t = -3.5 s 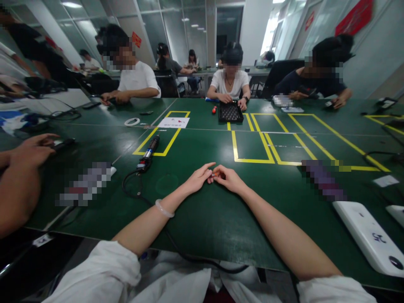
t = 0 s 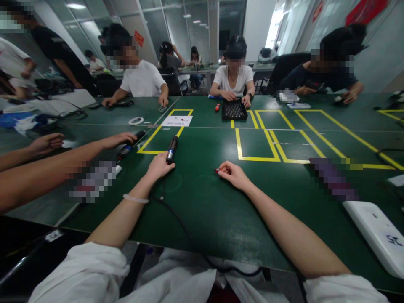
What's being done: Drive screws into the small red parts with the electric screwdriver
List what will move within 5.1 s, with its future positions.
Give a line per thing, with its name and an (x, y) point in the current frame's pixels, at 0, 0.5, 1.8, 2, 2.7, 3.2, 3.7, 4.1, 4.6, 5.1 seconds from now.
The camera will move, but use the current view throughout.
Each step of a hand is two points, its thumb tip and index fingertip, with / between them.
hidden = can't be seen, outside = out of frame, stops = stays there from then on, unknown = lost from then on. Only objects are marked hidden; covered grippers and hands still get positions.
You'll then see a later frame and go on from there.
black and blue electric screwdriver: (170, 155) (210, 158) (215, 160) (215, 160) (210, 157) (168, 151) (147, 150) stops
left hand: (175, 164)/(171, 158) (214, 175)/(213, 156) (218, 176)/(215, 159) (217, 175)/(215, 158) (210, 174)/(213, 166) (170, 165)/(171, 158) (150, 160)/(145, 155) (150, 162)/(145, 160) (157, 154)/(156, 153) (219, 168)/(224, 164)

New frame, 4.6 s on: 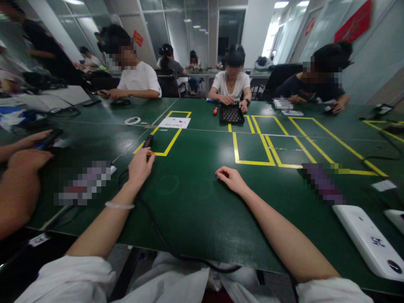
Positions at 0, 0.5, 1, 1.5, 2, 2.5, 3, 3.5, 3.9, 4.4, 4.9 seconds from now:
left hand: (155, 156)/(153, 154) (217, 171)/(222, 167) (215, 177)/(218, 167) (216, 176)/(215, 172) (215, 174)/(214, 172) (216, 176)/(218, 171) (217, 177)/(216, 175) (216, 175)/(215, 174) (214, 171)/(214, 175) (215, 174)/(214, 177) (209, 167)/(210, 169)

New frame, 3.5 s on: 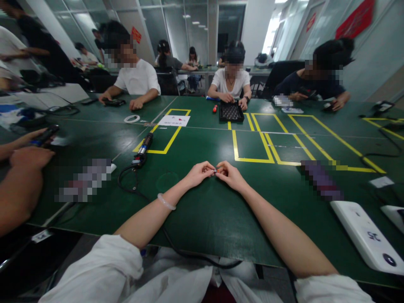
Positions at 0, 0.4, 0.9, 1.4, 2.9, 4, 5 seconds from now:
black and blue electric screwdriver: (144, 149) (144, 149) (144, 149) (144, 149) (182, 152) (214, 160) (210, 157)
left hand: (215, 172)/(214, 171) (213, 168)/(213, 172) (214, 171)/(213, 174) (208, 165)/(209, 167) (189, 166)/(184, 155) (217, 178)/(215, 162) (212, 172)/(209, 158)

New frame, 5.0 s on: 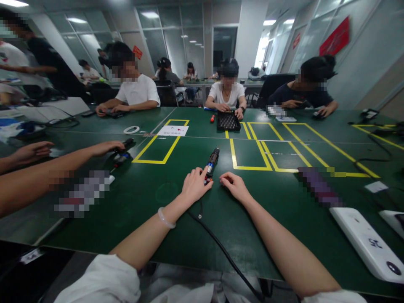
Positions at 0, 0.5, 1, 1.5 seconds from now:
black and blue electric screwdriver: (210, 167) (176, 162) (149, 159) (146, 157)
left hand: (212, 182)/(208, 168) (177, 173)/(173, 162) (149, 169)/(144, 160) (147, 167)/(141, 166)

